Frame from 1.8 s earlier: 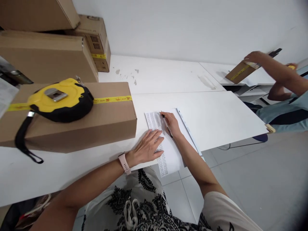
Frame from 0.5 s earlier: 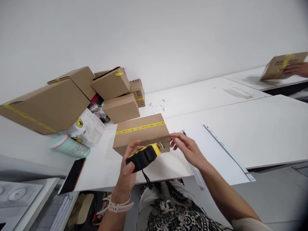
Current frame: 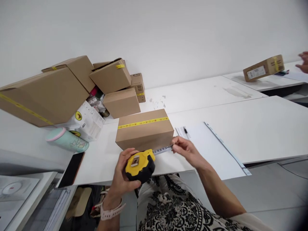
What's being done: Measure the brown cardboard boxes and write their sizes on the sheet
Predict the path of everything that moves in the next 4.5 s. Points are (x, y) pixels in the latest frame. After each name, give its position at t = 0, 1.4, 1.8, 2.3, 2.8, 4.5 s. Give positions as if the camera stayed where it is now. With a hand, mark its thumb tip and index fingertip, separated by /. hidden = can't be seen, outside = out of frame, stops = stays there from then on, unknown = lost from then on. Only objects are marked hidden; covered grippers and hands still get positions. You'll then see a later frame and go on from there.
yellow and black tape measure: (140, 166) (113, 149) (115, 148) (108, 147) (100, 152) (141, 195)
left hand: (139, 180)/(134, 152) (108, 144)/(113, 146) (110, 142)/(113, 147) (103, 141)/(109, 138) (95, 146)/(100, 149) (133, 200)/(143, 178)
right hand: (173, 146)/(173, 148) (177, 127)/(180, 133) (176, 128)/(175, 127) (174, 129)/(171, 133) (174, 130)/(172, 134) (159, 131)/(157, 128)

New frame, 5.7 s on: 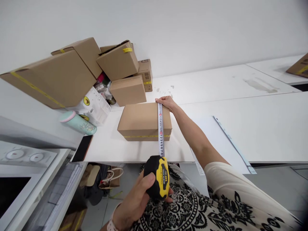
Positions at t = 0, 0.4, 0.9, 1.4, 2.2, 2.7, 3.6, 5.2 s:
yellow and black tape measure: (157, 177) (162, 180) (131, 165) (117, 145) (121, 143) (102, 140) (145, 203) (163, 184)
brown cardboard box with yellow tape: (145, 121) (145, 121) (145, 121) (146, 121) (139, 116) (146, 123) (141, 134) (141, 134)
left hand: (153, 173)/(164, 171) (162, 179)/(168, 169) (136, 178)/(128, 149) (117, 150)/(117, 136) (127, 148)/(119, 132) (100, 147)/(105, 128) (125, 211)/(150, 198) (160, 201)/(161, 157)
right hand: (153, 99)/(158, 103) (153, 100)/(160, 103) (179, 95)/(173, 101) (174, 127)/(171, 121) (167, 121)/(165, 114) (169, 117)/(170, 107) (166, 99)/(163, 97) (161, 114)/(156, 113)

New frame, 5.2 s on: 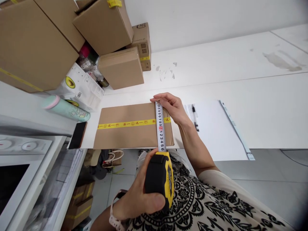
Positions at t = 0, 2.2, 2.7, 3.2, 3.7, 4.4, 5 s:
yellow and black tape measure: (160, 181) hidden (84, 96) (119, 94) stops
brown cardboard box with yellow tape: (133, 126) (134, 122) (136, 112) (131, 103) stops
black and clear pen: (195, 118) (195, 118) (195, 118) (195, 118) (201, 120) (230, 99) (221, 101)
right hand: (159, 99)/(153, 98) (166, 132)/(167, 126) (159, 89)/(168, 101) unknown

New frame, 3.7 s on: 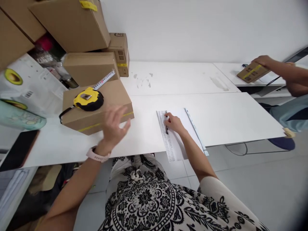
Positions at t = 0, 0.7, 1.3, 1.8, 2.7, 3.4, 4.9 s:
black and clear pen: (167, 124) (183, 113) (182, 113) (181, 114) (181, 115) (182, 115) (183, 116)
left hand: (128, 119)/(127, 108) (165, 127)/(168, 124) stops
right hand: (166, 120)/(165, 117) (174, 115)/(172, 114) (170, 119)/(174, 122) stops

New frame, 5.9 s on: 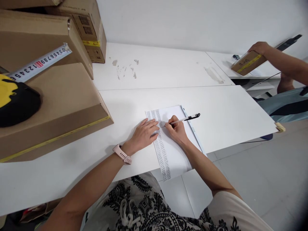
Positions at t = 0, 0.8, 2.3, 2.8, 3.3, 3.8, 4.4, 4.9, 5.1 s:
yellow and black tape measure: (15, 101) (15, 101) (16, 100) outside outside outside outside outside outside
left hand: (157, 132)/(159, 130) (157, 133)/(159, 130) (25, 113)/outside outside outside outside unknown
right hand: (165, 124)/(170, 126) (166, 124)/(171, 126) (166, 118)/(161, 117) (166, 118)/(161, 116) (96, 108)/(100, 87) (34, 112)/(59, 90) (54, 116)/(67, 90) (57, 116)/(69, 88) (53, 118)/(70, 71)

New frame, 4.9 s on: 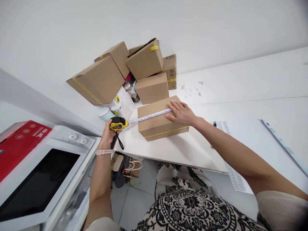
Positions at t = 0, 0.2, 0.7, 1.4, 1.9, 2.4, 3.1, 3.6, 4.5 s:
yellow and black tape measure: (118, 124) (118, 123) (119, 123) (119, 124) (129, 145) (185, 154) (193, 144) (194, 144) (130, 139)
left hand: (111, 119)/(116, 121) (112, 119)/(116, 120) (112, 119)/(116, 121) (112, 121)/(116, 123) (120, 143)/(125, 137) (190, 157)/(191, 147) (198, 142)/(195, 137) (197, 142)/(196, 137) (131, 144)/(130, 130)
right hand: (165, 115)/(167, 104) (166, 116)/(172, 96) (177, 112)/(182, 101) (180, 110)/(183, 103) (189, 94)/(187, 89) (171, 92)/(167, 96) (170, 97)/(170, 99) (170, 96)/(170, 98) (192, 113)/(189, 110)

